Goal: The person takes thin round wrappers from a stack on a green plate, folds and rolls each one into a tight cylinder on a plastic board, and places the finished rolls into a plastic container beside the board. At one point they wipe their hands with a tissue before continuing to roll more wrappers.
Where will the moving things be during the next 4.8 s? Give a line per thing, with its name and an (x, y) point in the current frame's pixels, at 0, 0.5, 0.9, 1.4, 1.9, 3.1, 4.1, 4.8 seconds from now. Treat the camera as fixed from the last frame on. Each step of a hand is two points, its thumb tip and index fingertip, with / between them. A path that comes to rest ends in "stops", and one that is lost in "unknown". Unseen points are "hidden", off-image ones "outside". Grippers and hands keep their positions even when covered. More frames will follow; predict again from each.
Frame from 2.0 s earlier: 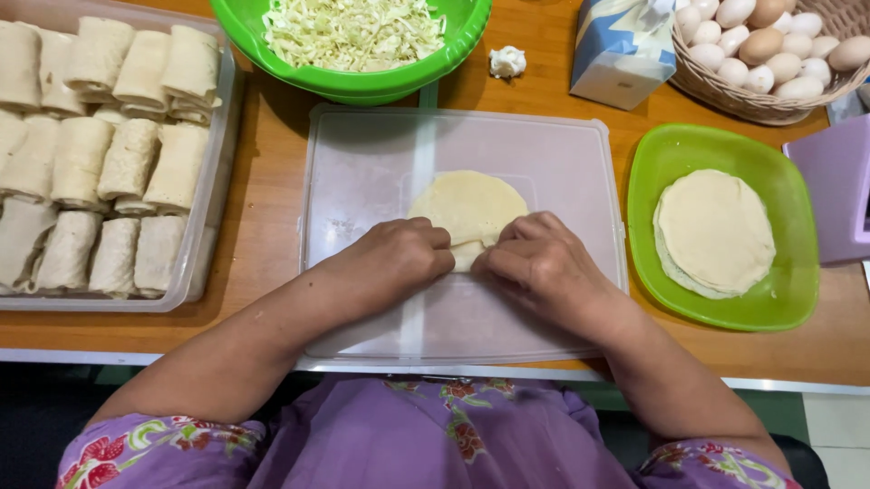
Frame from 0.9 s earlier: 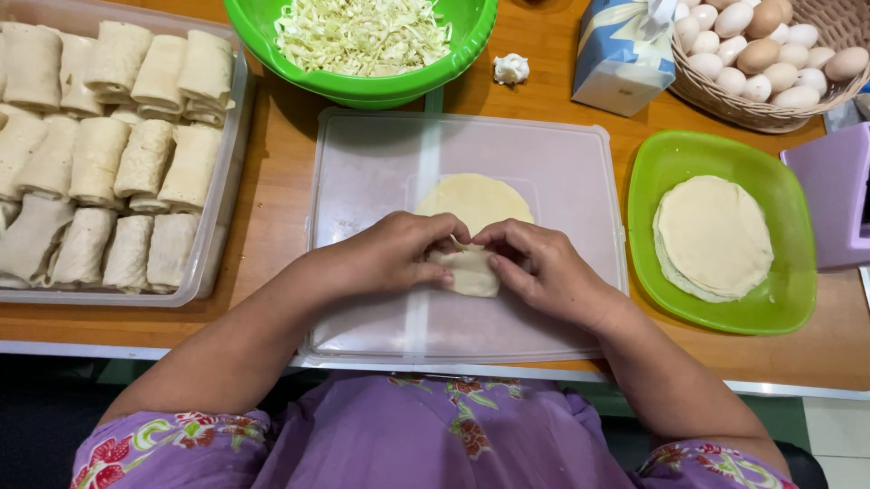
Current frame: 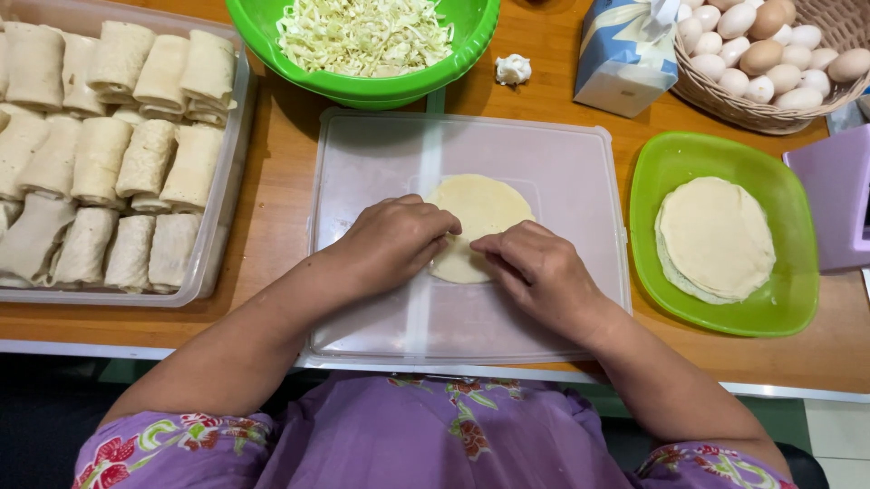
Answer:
thin round pastry wrapper: (476, 227) (475, 228) (478, 227) (476, 231) (472, 226) (480, 232) (460, 239) (494, 235)
left hand: (444, 244)/(452, 232) (446, 247)/(457, 229) (453, 283)/(459, 277) (459, 299)/(457, 279) (468, 301)/(491, 270) (470, 242)/(488, 215) (498, 223)/(508, 187) (481, 279)/(496, 264)
right hand: (486, 263)/(480, 247) (489, 262)/(486, 247) (540, 236)/(533, 223) (537, 254)/(529, 239) (518, 215)/(528, 208) (519, 231)/(536, 216) (519, 250)/(521, 192) (527, 253)/(530, 244)

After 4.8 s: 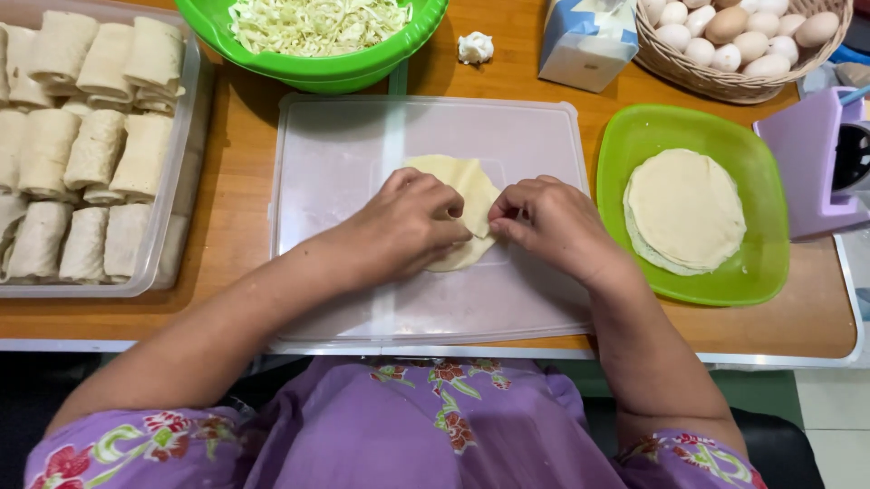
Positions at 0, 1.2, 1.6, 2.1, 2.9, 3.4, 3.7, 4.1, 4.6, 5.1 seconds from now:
thin round pastry wrapper: (462, 212) (442, 216) (435, 214) (434, 216) (422, 226) (401, 243) (408, 233) (410, 233) (415, 234) (417, 237)
left hand: (450, 256)/(464, 241) (433, 215)/(447, 194) (382, 182)/(381, 161) (396, 175)/(393, 167) (396, 176)/(397, 168) (363, 167)/(364, 159) (356, 207)/(355, 199) (358, 222)/(361, 201) (371, 226)/(361, 214) (378, 218)/(376, 180)
right hand: (496, 229)/(499, 221) (474, 238)/(484, 228) (479, 179)/(479, 170) (427, 181)/(427, 160) (406, 195)/(412, 179) (377, 212)/(384, 202) (378, 191)/(361, 173) (378, 194)/(375, 182) (381, 190)/(382, 179) (388, 184)/(386, 173)

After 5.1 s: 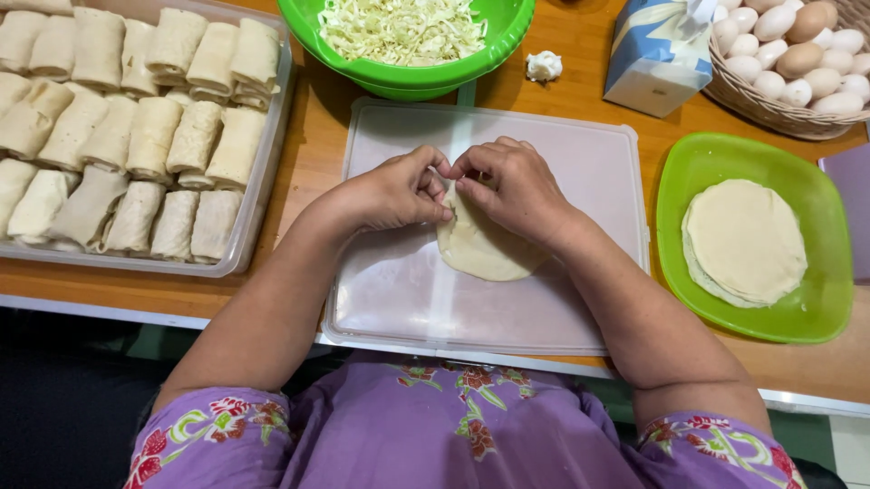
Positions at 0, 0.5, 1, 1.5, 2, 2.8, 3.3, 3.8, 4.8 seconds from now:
thin round pastry wrapper: (487, 239) (483, 240) (485, 242) (486, 242) (485, 246) (482, 257) stops
left hand: (450, 219)/(449, 183) (451, 224)/(456, 179) (446, 229)/(453, 185) (449, 220)/(456, 180) (444, 217)/(457, 168) (445, 211)/(453, 172) (445, 214)/(453, 181) (445, 216)/(441, 193) (433, 218)/(438, 196)
right hand: (463, 186)/(462, 176) (460, 190)/(461, 181) (459, 190)/(461, 183) (461, 189)/(463, 180) (471, 205)/(465, 185) (460, 215)/(456, 193) (457, 219)/(450, 194) (456, 220)/(456, 206) (454, 209)/(458, 206)

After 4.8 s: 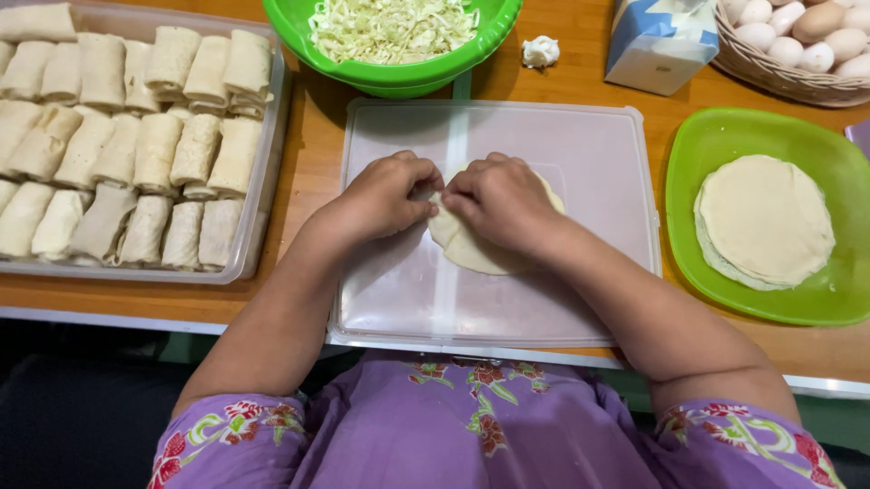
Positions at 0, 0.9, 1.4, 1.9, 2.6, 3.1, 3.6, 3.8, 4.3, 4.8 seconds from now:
thin round pastry wrapper: (483, 244) (488, 212) stops
pinch of shredded cabbage: hidden hidden hidden hidden hidden outside outside outside (471, 216) (467, 221)
left hand: (431, 211)/(435, 189) (444, 176)/(453, 155) (454, 184)/(452, 159) (450, 179)/(449, 146) (449, 176)/(446, 145) (446, 172)/(446, 138) (444, 170)/(446, 133) (442, 164)/(444, 126) (447, 168)/(452, 131) (472, 235)/(474, 188)
right hand: (450, 201)/(455, 198) (518, 154)/(511, 145) (509, 71)/(512, 61) outside (382, 32)/(378, 13) outside outside outside (490, 225)/(475, 205) (486, 238)/(472, 208)

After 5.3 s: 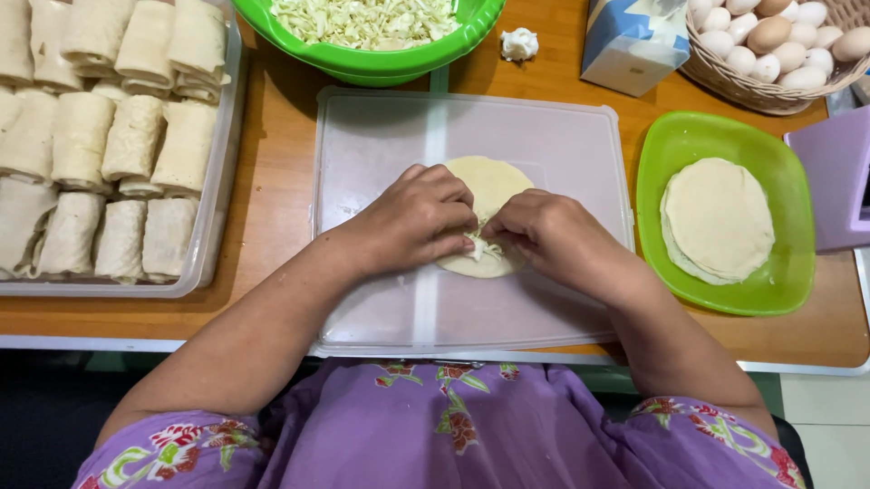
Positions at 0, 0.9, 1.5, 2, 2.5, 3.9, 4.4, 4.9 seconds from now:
pinch of shredded cabbage: (480, 244) (489, 245) (483, 284) stops
white tissue sheet: hidden outside outside outside (596, 132) (646, 41) (713, 50) (613, 27)
left hand: (469, 254)/(469, 228) (471, 232)/(473, 213) (470, 217)/(495, 179) (466, 185)/(472, 120) outside/(622, 61) (652, 107)/(646, 74) (611, 130)/(686, 47) (559, 168)/(573, 112)
right hand: (503, 245)/(493, 232) (513, 225)/(507, 213) outside outside (613, 64)/(621, 9) outside (759, 2)/outside (634, 15)/(601, 25)

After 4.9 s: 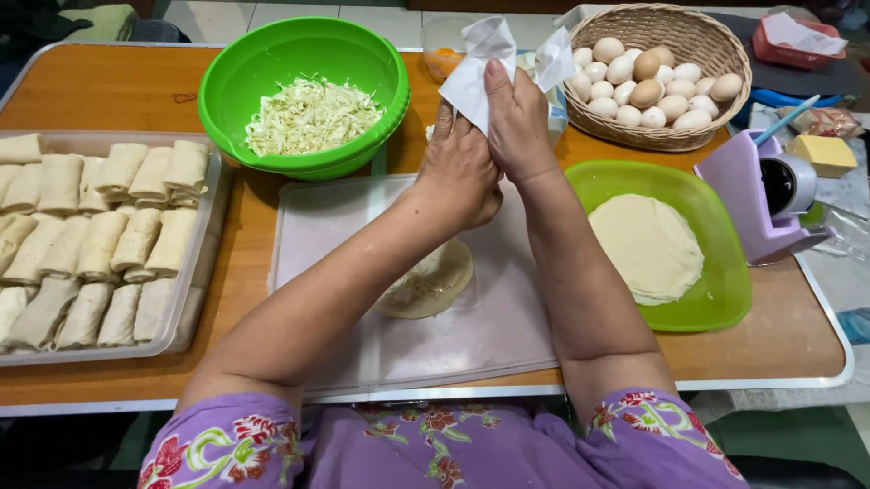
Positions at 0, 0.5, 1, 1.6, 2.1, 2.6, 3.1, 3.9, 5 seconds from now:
pinch of shredded cabbage: (413, 287) (413, 287) (413, 287) (413, 287) (413, 287) (413, 287) (413, 287) (413, 287) (373, 259)
white tissue sheet: (476, 73) (512, 77) (504, 60) (472, 47) (461, 64) (491, 65) (458, 151) (457, 132) (457, 132)
left hand: (491, 191)/(491, 145) (470, 86)/(462, 30) (508, 127)/(464, 41) (414, 59)/(474, 56) (416, 68)/(449, 75) (467, 85)/(477, 65) (457, 121)/(451, 122) (428, 198)/(434, 141) (370, 268)/(390, 252)
right hand: (496, 62)/(484, 75) (559, 48)/(512, 49) (517, 72)/(483, 67) (445, 123)/(439, 59) (434, 118)/(432, 102) (470, 97)/(464, 73) (599, 66)/(613, 34) (532, 103)/(533, 68) (415, 278)/(407, 263)

